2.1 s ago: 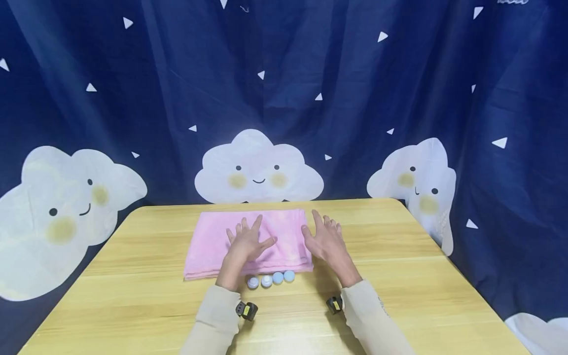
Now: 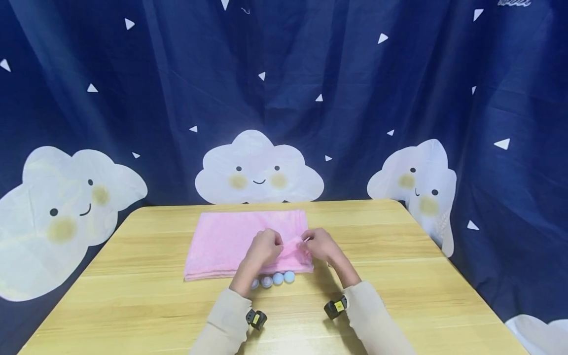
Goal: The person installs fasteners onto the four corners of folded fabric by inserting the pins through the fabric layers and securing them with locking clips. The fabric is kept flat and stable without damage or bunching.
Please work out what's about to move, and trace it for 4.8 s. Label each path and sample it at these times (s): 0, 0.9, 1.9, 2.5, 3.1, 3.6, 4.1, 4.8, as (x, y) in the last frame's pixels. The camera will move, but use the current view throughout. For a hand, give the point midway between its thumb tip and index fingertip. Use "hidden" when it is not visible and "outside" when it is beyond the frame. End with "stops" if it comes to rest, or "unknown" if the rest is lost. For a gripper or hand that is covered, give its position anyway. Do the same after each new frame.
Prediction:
small blue fastener pin: hidden hidden hidden hidden (308, 240) (296, 243) stops
left hand: (279, 250) (286, 243) (283, 241) (282, 240) (283, 238) (284, 236) (286, 238) (287, 242)
right hand: (298, 247) (307, 235) (327, 254) (326, 253) (306, 238) (294, 244) stops

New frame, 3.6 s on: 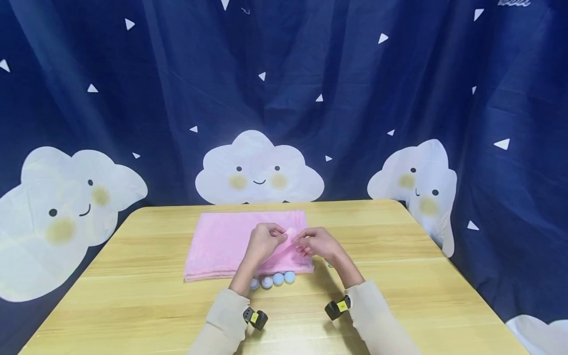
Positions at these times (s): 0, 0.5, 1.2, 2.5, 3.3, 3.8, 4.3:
left hand: (284, 237) (286, 238) (287, 242) (288, 243) (287, 245) (287, 257) (290, 278)

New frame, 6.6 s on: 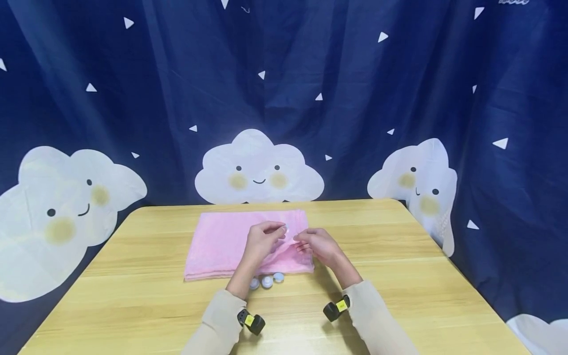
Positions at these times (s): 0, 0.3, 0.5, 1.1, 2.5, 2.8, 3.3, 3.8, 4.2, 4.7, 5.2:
round blue locking clip: (285, 229) (287, 229) (289, 230) (291, 229) (294, 236) (294, 236) (283, 229) (267, 220) (258, 222) stops
left hand: (284, 227) (285, 228) (286, 229) (289, 230) (290, 241) (289, 247) (277, 235) (262, 224) (254, 222) (269, 225) (294, 247)

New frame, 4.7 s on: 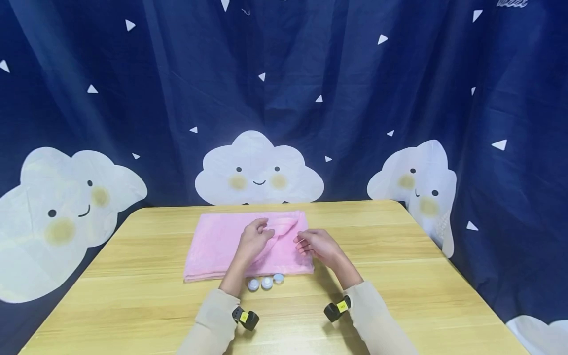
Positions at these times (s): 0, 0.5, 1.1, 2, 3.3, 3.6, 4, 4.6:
small blue fastener pin: hidden hidden hidden hidden hidden (340, 257) (340, 257) (327, 252)
left hand: (269, 226) (294, 248) (292, 270) (287, 253) (289, 245) stops
right hand: (295, 240) (295, 238) (294, 241) (296, 254) (303, 241) (318, 243) (337, 251) (340, 253)

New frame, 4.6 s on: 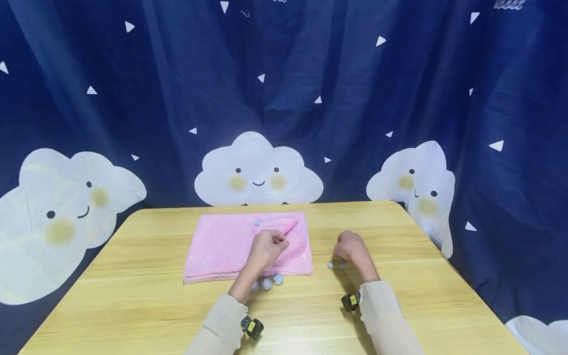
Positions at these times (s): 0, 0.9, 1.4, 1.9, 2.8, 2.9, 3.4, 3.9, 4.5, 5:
small blue fastener pin: (326, 253) (306, 245) (300, 246) (296, 245) (297, 246) (296, 246) hidden hidden hidden hidden
left hand: (287, 243) (285, 240) (286, 240) (288, 242) (289, 243) (289, 244) (290, 245) (287, 247) (283, 268) (280, 277)
right hand: (339, 254) (302, 244) (296, 248) (296, 246) (295, 244) stops

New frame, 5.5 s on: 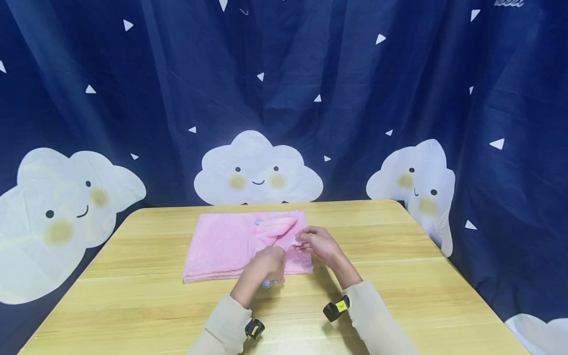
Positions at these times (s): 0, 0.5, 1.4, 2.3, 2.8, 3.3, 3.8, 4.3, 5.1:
round blue locking clip: (278, 279) (281, 261) (286, 230) (288, 231) (290, 231) (291, 236) stops
left hand: (280, 279) (284, 266) (286, 228) (287, 231) (287, 232) (289, 236) (290, 238) (290, 240) (284, 242)

